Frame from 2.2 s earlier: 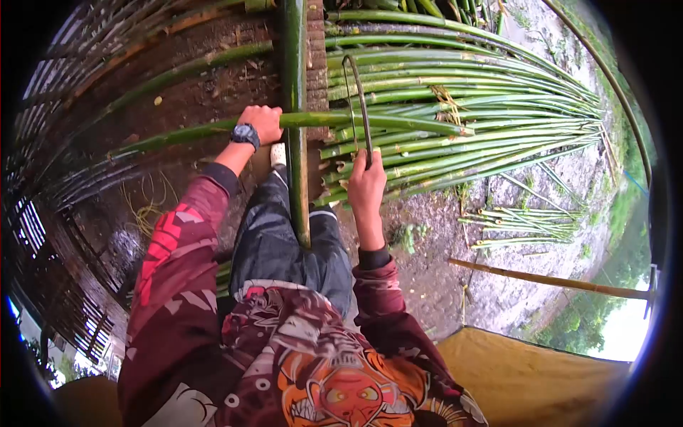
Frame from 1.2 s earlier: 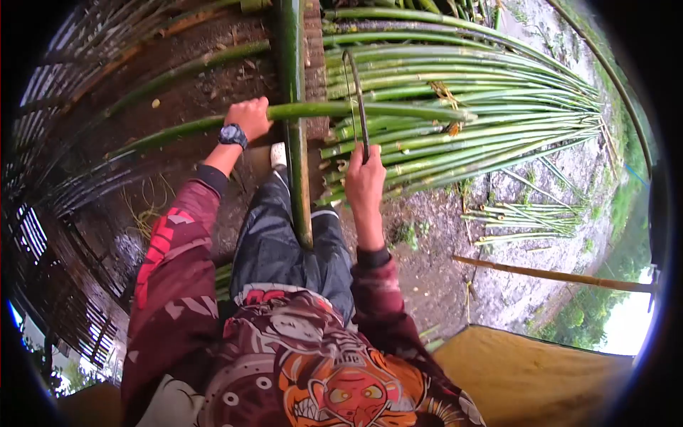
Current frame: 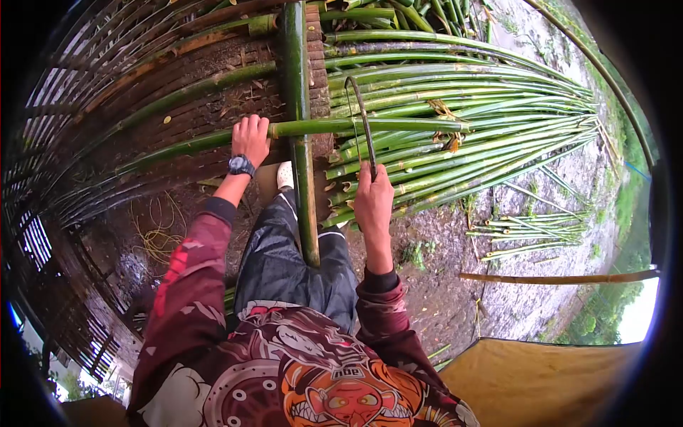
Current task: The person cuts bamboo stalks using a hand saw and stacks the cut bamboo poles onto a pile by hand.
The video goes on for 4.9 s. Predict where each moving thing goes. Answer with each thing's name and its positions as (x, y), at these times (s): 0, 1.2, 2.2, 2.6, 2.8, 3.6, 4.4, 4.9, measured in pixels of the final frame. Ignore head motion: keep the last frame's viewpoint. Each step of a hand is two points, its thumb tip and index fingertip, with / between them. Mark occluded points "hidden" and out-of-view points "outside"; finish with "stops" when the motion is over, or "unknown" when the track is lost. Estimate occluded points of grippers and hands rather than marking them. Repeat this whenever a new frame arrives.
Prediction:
hand bow saw: (362, 126) (362, 107) (362, 114) (364, 111) (370, 125) (253, 76) (239, 74) (239, 74)
green bamboo pole: (229, 136) (236, 126) (225, 130) (230, 131) (222, 133) (184, 176) (172, 251) (192, 385)
left hand: (269, 134)/(266, 119) (269, 131)/(265, 125) (266, 128)/(258, 119) (264, 127)/(259, 118) (264, 132)/(259, 122) (206, 166)/(188, 177) (231, 240)/(234, 237) (190, 372)/(192, 359)
right hand: (367, 166)/(366, 175) (363, 161)/(361, 170) (365, 161)/(366, 169) (365, 141)/(367, 153) (376, 165)/(374, 177) (274, 134)/(281, 122) (389, 209)/(386, 197) (228, 379)/(212, 367)

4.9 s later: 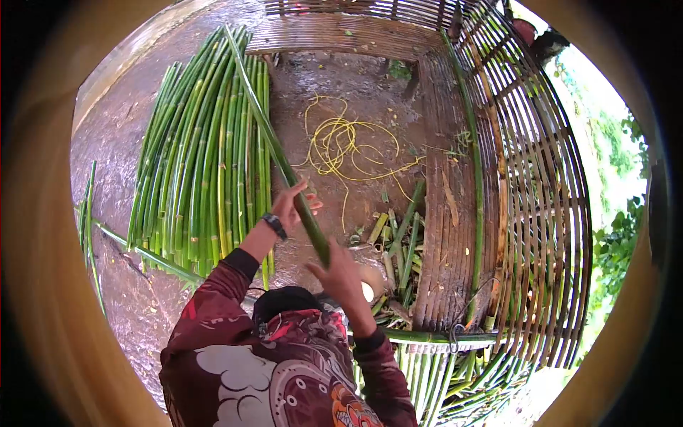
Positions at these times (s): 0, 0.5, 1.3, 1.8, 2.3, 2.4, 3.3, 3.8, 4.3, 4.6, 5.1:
green bamboo pole: (286, 171) (175, 168) hidden hidden hidden hidden hidden hidden hidden hidden hidden
thick green bamboo pole: hidden hidden hidden hidden outside outside (450, 339) (453, 278) (464, 256) (473, 262) (472, 288)
left hand: (304, 182)/(306, 187) (178, 214)/(161, 211) (409, 299)/(410, 294) unknown
right hand: (319, 266)/(335, 251) (402, 372)/(403, 368) (340, 357)/(333, 357) unknown

